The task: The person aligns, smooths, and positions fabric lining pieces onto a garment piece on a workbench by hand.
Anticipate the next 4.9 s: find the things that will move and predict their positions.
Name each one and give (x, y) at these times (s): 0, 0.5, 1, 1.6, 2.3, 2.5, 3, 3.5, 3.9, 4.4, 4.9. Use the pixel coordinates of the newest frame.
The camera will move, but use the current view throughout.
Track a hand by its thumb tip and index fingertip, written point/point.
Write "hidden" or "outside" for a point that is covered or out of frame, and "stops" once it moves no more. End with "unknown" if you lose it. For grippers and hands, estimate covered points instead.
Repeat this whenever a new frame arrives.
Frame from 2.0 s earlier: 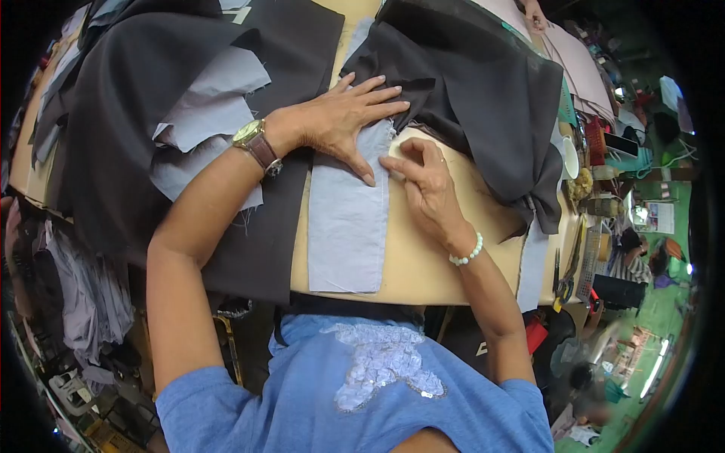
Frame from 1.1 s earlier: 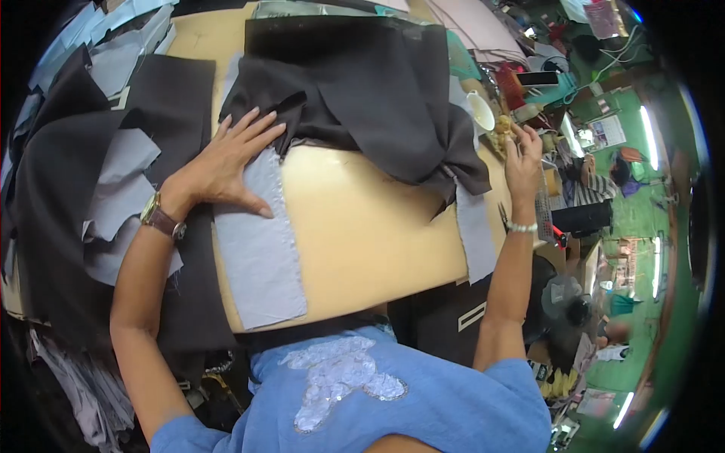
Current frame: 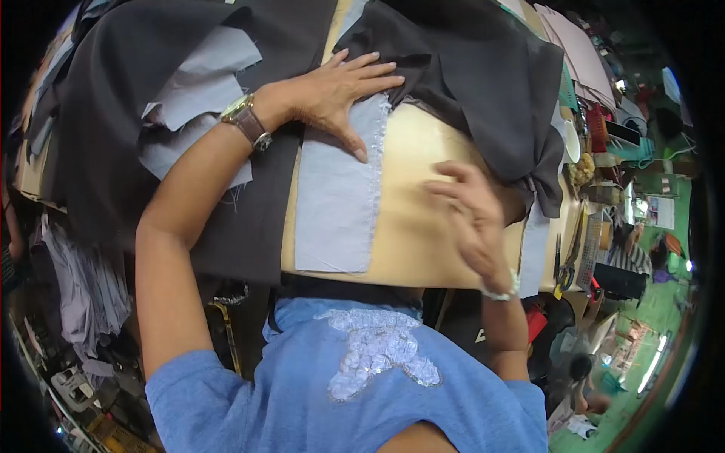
dark garment piece with pale gray lining: (442, 74) (438, 78) (454, 87) (472, 98) (525, 122) (527, 119) (553, 121) (489, 76) (483, 67) (477, 75) (462, 71)
right hand: (456, 210)/(430, 186) (392, 256)/(367, 245) (385, 280)/(365, 263) (533, 242)/(543, 220) (539, 260)/(566, 258) (541, 260)/(567, 251) (578, 256)/(594, 240) (516, 243)/(544, 221) (557, 153)/(573, 148) (583, 172)/(584, 159) (522, 176)/(513, 154)

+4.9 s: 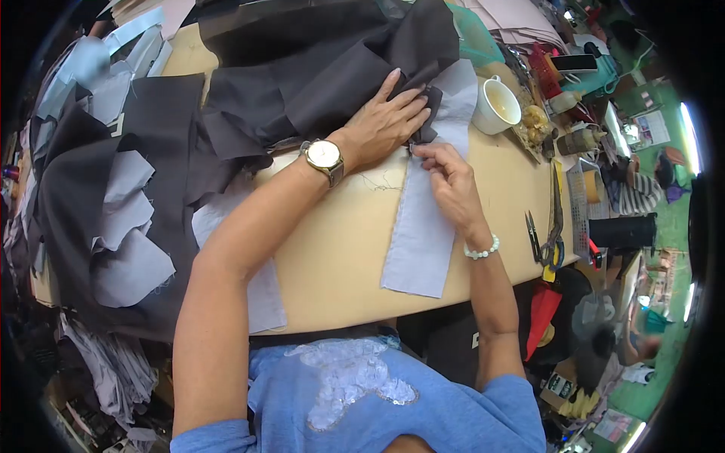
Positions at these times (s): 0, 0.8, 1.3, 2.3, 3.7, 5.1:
dark garment piece with pale gray lining: (328, 91) (320, 97) (311, 112) (317, 97) hidden hidden
right hand: (438, 172)/(417, 153) (430, 194)/(410, 172) (410, 265)/(391, 243) (398, 313)/(389, 296) (362, 299)/(394, 260) (357, 297)/(385, 258)

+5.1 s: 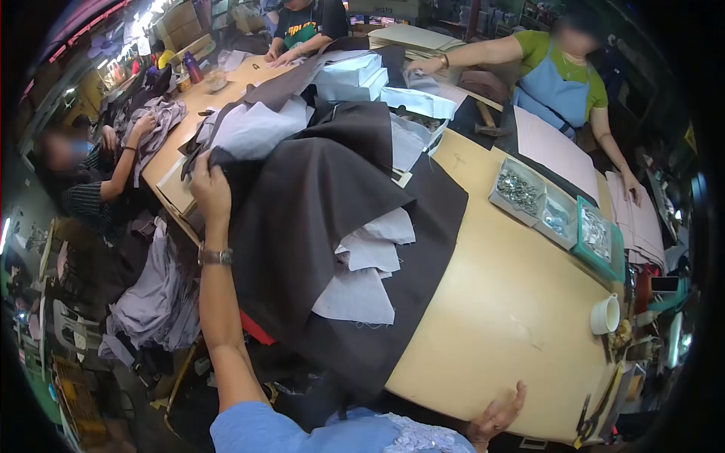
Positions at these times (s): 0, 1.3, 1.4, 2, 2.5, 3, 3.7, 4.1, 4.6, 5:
dark garment piece with pale gray lining: (258, 125) (518, 336) (523, 337) (504, 370) (513, 356) (565, 288) (513, 326) (519, 337) (500, 279) (414, 135)
left hand: (211, 159)/(210, 149) (483, 367)/(507, 330) (485, 361)/(512, 328) (484, 385)/(494, 356) (458, 296)/(455, 271) (522, 207)/(522, 187) (443, 376)/(462, 331) (485, 368)/(500, 355) (549, 148)/(556, 137) unknown
right hand: (497, 403)/(522, 386) (552, 369)/(579, 354) (544, 369)/(577, 352) (577, 349)/(598, 325) (627, 281)/(648, 259) (663, 273)/(670, 270) (618, 370)/(622, 371) (631, 402)/(626, 376) (545, 397)/(569, 386) unknown

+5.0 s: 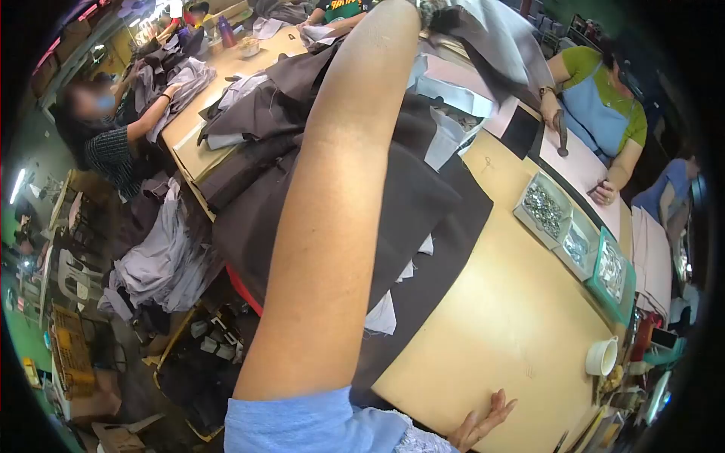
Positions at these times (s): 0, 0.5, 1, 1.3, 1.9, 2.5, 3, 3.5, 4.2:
dark garment piece with pale gray lining: (449, 136) (371, 24) (371, 24) (371, 24) (371, 24) hidden hidden hidden hidden
dark lined garment piece with pocket: (266, 96) (269, 103) (265, 94) (266, 99) (387, 133) (482, 371) (488, 385) (531, 434) (491, 385)

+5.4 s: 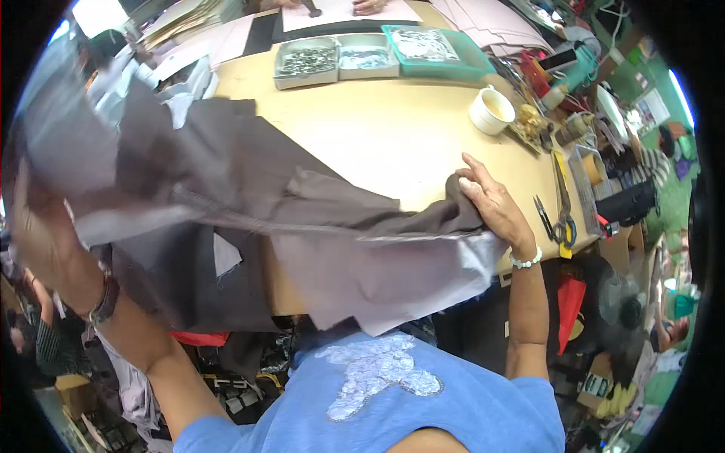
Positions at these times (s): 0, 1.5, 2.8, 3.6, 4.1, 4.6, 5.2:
dark lined garment piece with pocket: (306, 221) (349, 130) (349, 127) (339, 125) (336, 127) stops
right hand: (463, 182)/(465, 155) (489, 222)/(519, 196) (465, 268)/(488, 236) (495, 100)/(507, 101) (482, 150)/(467, 141) (444, 177)/(426, 157) (440, 188)/(425, 176)

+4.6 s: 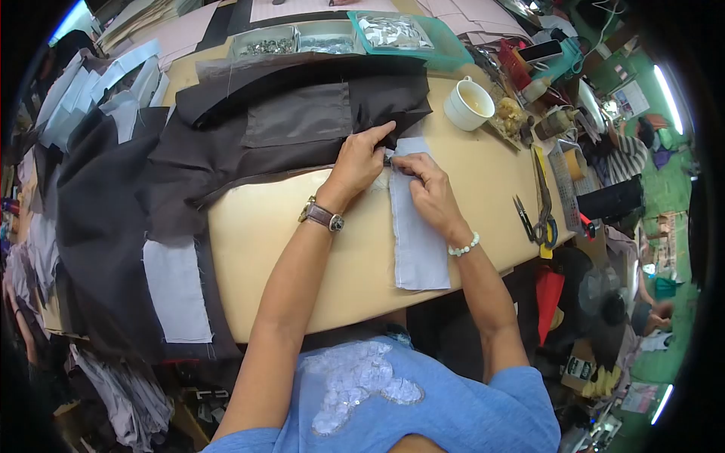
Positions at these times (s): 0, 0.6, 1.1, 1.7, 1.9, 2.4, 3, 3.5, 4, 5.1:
dark lined garment piece with pocket: (294, 130) (295, 133) (296, 134) (297, 135) (298, 135) (303, 130) (295, 162) (280, 155) (301, 124) (269, 133)
right hand: (416, 182)/(396, 161) (412, 195)/(395, 183) (411, 291)/(394, 277) (411, 217)/(392, 196) (408, 267)/(395, 244) (479, 274)/(484, 251) (471, 251)/(492, 235) (290, 323)/(268, 295) (480, 131)/(494, 109) (309, 212)/(280, 192)

